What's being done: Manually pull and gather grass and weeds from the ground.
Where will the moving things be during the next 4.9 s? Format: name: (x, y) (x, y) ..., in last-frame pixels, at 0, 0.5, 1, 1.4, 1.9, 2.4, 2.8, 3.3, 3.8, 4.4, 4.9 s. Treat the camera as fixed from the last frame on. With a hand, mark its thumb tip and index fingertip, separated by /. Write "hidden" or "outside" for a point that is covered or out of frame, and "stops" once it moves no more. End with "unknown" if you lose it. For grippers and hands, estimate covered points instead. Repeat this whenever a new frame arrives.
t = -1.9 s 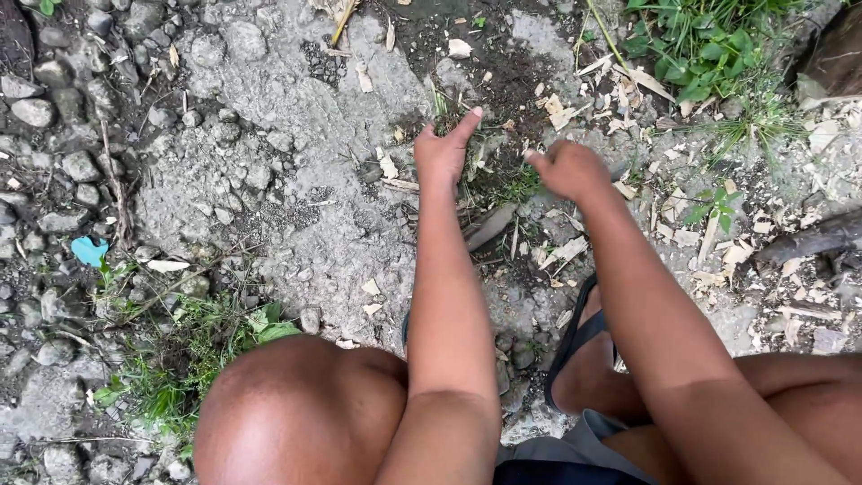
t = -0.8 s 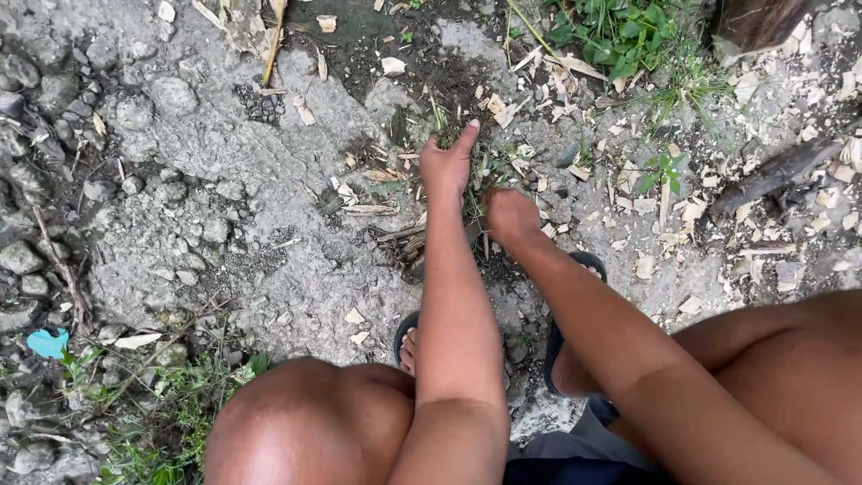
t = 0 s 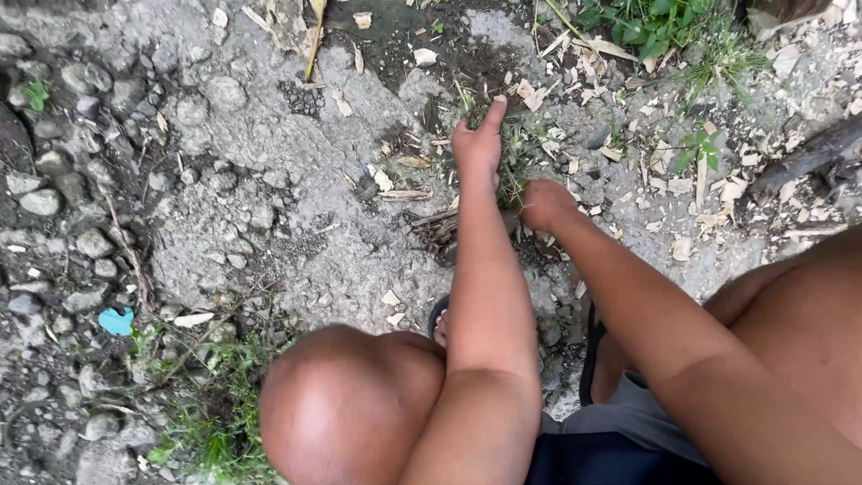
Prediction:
bunch of grass and weeds: (501, 155) (491, 185) (484, 215) (481, 217) (483, 217) (482, 220) (483, 215) (488, 213) (490, 214) (491, 203) (481, 231)
left hand: (506, 103)/(466, 119) (484, 142)/(449, 155) (475, 186)/(455, 191) (474, 186)/(444, 197) (475, 183)/(444, 197) (472, 187)/(435, 206) (472, 185)/(438, 203) (479, 181)/(445, 195) (481, 182)/(444, 199) (479, 166)/(479, 168) (472, 204)/(455, 204)
right hand: (524, 205)/(530, 204) (535, 179)/(549, 167) (518, 191)/(536, 166) (513, 192)/(530, 190) (520, 198)/(531, 164) (512, 194)/(539, 173) (508, 197)/(526, 197) (502, 195)/(528, 177) (517, 190)/(529, 192) (499, 193)/(498, 164) (503, 219)/(527, 205)

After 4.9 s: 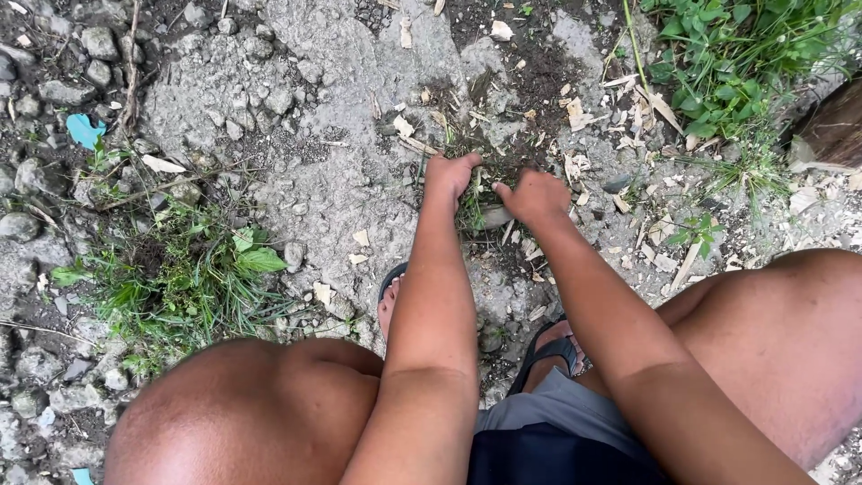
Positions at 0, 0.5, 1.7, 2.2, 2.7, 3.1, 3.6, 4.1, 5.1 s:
bunch of grass and weeds: (473, 189) (480, 191) (476, 193) (482, 194) (483, 194) (484, 189) (480, 191) (490, 181) (496, 187)
left hand: (477, 158)/(461, 156) (485, 159)/(465, 167) (480, 164)/(444, 166) (485, 163)/(452, 163) (486, 164)/(457, 165) (484, 156)/(466, 158) (480, 157)/(448, 163) (487, 149)/(467, 156) (495, 154)/(455, 166)
right hand: (497, 186)/(523, 186) (530, 163)/(537, 170) (524, 187)/(537, 186) (515, 181)/(535, 175) (516, 181)/(520, 188) (520, 180)/(525, 195) (520, 178)/(527, 193) (516, 141)/(521, 160) (527, 151)/(538, 138)

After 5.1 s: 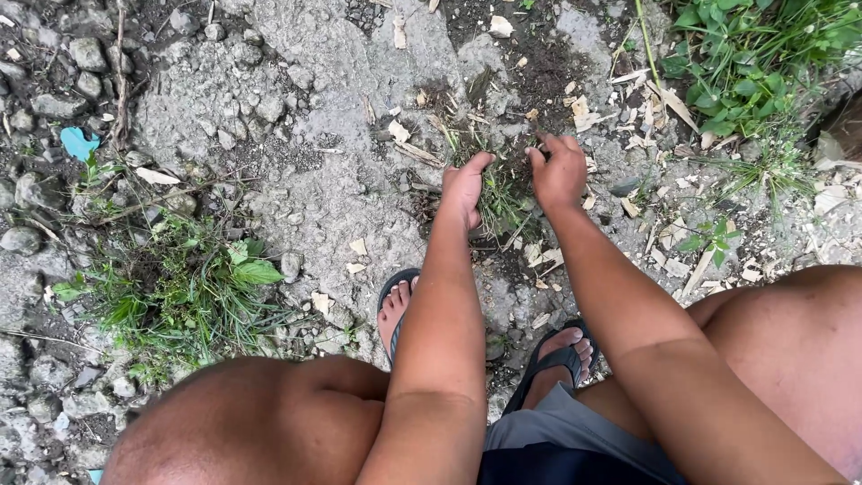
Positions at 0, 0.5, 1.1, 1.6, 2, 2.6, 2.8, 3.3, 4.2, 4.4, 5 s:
bunch of grass and weeds: (496, 191) (521, 188) (583, 216) (566, 220) (571, 216) (578, 235) (565, 233) (566, 218) (522, 180) (510, 185) (539, 207)
small broad-leaved weed: (710, 237) (710, 237) (710, 237) (676, 210) (645, 185) hidden hidden hidden hidden hidden hidden
left hand: (494, 158)/(454, 168) (524, 147)/(493, 160) (613, 185)/(588, 190) (594, 184)/(560, 184) (611, 169)/(550, 175) (600, 206)/(578, 203) (587, 201)/(564, 199) (584, 183)/(554, 184) (526, 141)/(500, 149) (520, 148)/(478, 154) (550, 171)/(527, 174)
right hand: (529, 153)/(541, 139) (546, 152)/(548, 151) (624, 204)/(658, 195) (665, 212)/(665, 223) (605, 192)/(601, 195) (638, 200)/(651, 193) (633, 198)/(642, 192) (653, 192)/(654, 196) (580, 187)/(586, 183) (565, 186)/(581, 166) (567, 180)/(574, 176)

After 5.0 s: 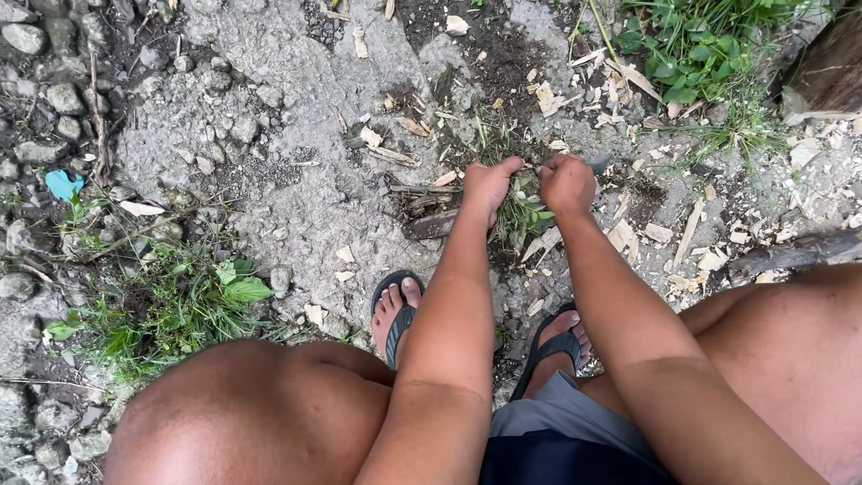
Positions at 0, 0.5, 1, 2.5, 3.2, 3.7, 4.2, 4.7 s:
bunch of grass and weeds: (515, 199) (504, 194) (507, 189) (571, 170) (660, 162) (732, 138) (731, 120) (735, 118)
left hand: (519, 162)/(498, 169) (501, 138)/(468, 169) (504, 145)/(480, 153) (589, 119)/(568, 124) (688, 116)/(641, 113) (774, 89)/(715, 84) (767, 79)/(707, 72) (766, 70)/(705, 73)
right hand: (538, 170)/(545, 165) (505, 168)/(511, 168) (529, 177)/(566, 165) (600, 153)/(623, 147) (820, 50)/outside outside outside outside

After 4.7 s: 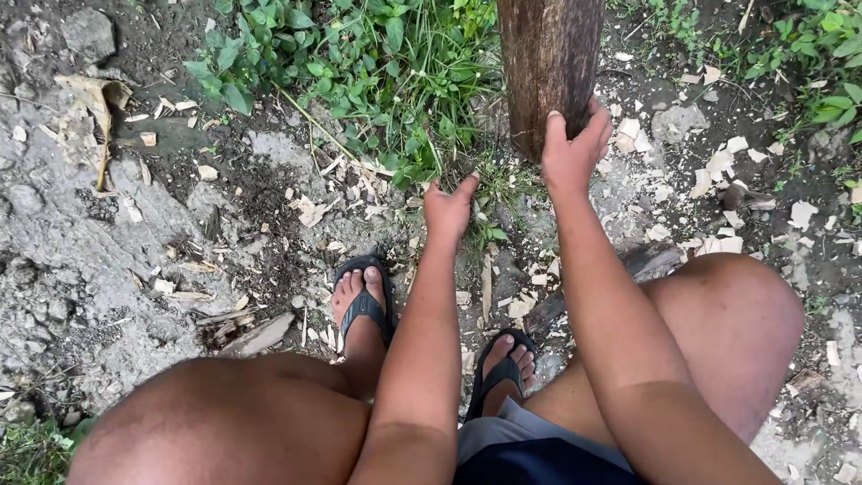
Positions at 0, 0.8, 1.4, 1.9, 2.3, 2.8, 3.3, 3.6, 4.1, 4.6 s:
bunch of grass and weeds: (475, 216) (467, 209) (454, 209) (444, 212) (443, 215) (445, 210) (434, 208) (419, 208) (415, 200) (422, 202)
left hand: (475, 177)/(446, 177) (456, 170)/(444, 169) (440, 170)/(426, 172) (422, 175)/(397, 196) (419, 178)/(393, 200) (424, 176)/(395, 199) (407, 173)/(392, 196) (389, 174)/(379, 192) (382, 163)/(380, 171) (393, 163)/(392, 177)
right hand: (556, 118)/(594, 100) (564, 126)/(591, 108) (478, 176)/(479, 164) (477, 204)/(500, 185) (482, 196)/(511, 187) (499, 184)/(508, 195) (471, 220)/(474, 203) (464, 244)/(456, 224) (470, 234)/(474, 197) (481, 207)/(503, 177)

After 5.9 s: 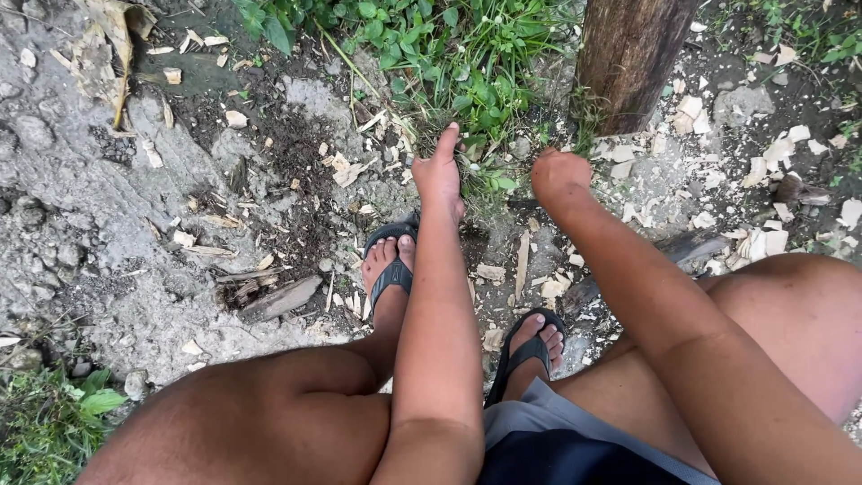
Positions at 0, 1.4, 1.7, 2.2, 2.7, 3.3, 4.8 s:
bunch of grass and weeds: (475, 172) (512, 141) (503, 179) (433, 164) (433, 177) (440, 168) (453, 164)
thin-bladed grass tuft: (576, 135) (590, 172) (523, 172) hidden hidden hidden hidden
left hand: (453, 130)/(445, 146) (506, 96)/(471, 106) (517, 130)/(498, 142) (414, 143)/(387, 153) (419, 153)/(382, 169) (428, 140)/(403, 150) (446, 134)/(432, 137)
right hand: (548, 175)/(551, 169) (586, 159)/(603, 160) (518, 183)/(529, 162) (513, 145)/(539, 122) (483, 134)/(492, 137) (487, 130)/(505, 120) (484, 71)/(501, 82)

